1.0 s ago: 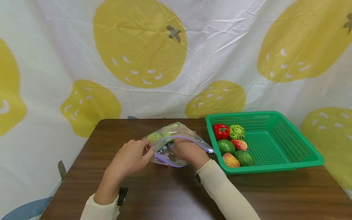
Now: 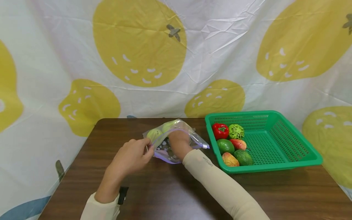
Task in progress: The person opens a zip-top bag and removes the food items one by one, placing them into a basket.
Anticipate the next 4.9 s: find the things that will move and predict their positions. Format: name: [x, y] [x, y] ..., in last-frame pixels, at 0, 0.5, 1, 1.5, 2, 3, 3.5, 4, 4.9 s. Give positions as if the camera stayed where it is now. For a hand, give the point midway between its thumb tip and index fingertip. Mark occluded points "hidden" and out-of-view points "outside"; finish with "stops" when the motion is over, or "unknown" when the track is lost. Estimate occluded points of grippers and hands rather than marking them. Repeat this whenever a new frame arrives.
clear zip-top bag with purple seal: [172, 139] [172, 139] [173, 139] [173, 137] [172, 135] [171, 137] [161, 145] [167, 144] [176, 143]
pale yellow onion: [186, 132] [186, 131] [178, 137] [168, 144] [169, 146] [170, 145] [173, 141] [191, 128] [240, 109]
right hand: [172, 135] [172, 131] [169, 140] [166, 145] [166, 145] [166, 144] [170, 140] [186, 129] [232, 111]

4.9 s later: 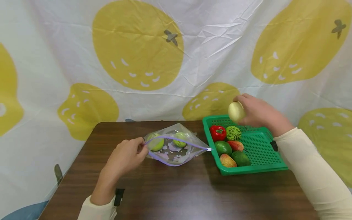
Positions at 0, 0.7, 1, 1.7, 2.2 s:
pale yellow onion: [237, 111] [251, 127] [249, 129] [248, 133] [249, 134]
right hand: [229, 113] [241, 124] [239, 123] [238, 127] [236, 108]

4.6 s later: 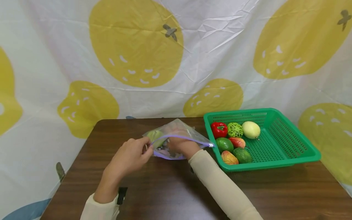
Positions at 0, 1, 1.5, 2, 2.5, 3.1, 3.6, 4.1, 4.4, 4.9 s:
small green cabbage: hidden hidden [167, 141] [166, 143] [168, 148] [171, 150] [187, 139] [209, 126] [221, 122] [241, 118]
right hand: [166, 138] [171, 133] [169, 136] [166, 141] [166, 145] [169, 148] [184, 138] [203, 127] [215, 123] [232, 118]

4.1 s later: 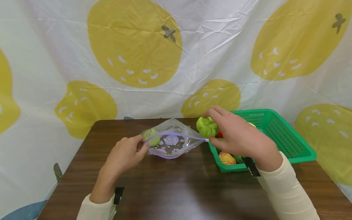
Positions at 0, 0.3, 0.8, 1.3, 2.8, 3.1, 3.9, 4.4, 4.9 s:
small green cabbage: [207, 126] [220, 123] [239, 119] [248, 126] [255, 152] stops
right hand: [202, 128] [213, 124] [230, 119] [239, 125] [238, 137] [236, 130] [181, 140] [164, 148] [157, 145]

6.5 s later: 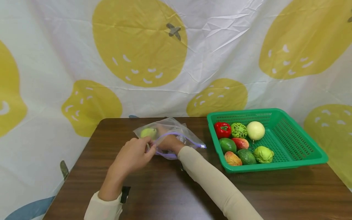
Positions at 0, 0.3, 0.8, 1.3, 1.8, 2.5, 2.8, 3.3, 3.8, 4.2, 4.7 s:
clear zip-top bag with purple seal: [169, 136] [170, 136] [170, 136] [170, 134] [170, 133] [166, 132] [162, 135] [165, 138] [168, 138] stops
green pear: [149, 134] [150, 136] [154, 141] [159, 150] [164, 154] [168, 157] [176, 154] [192, 150] [210, 137] [228, 128] [251, 118]
right hand: [152, 135] [149, 136] [155, 139] [162, 147] [162, 147] [164, 144] [170, 142] [185, 139] [203, 131] [219, 124] [239, 115]

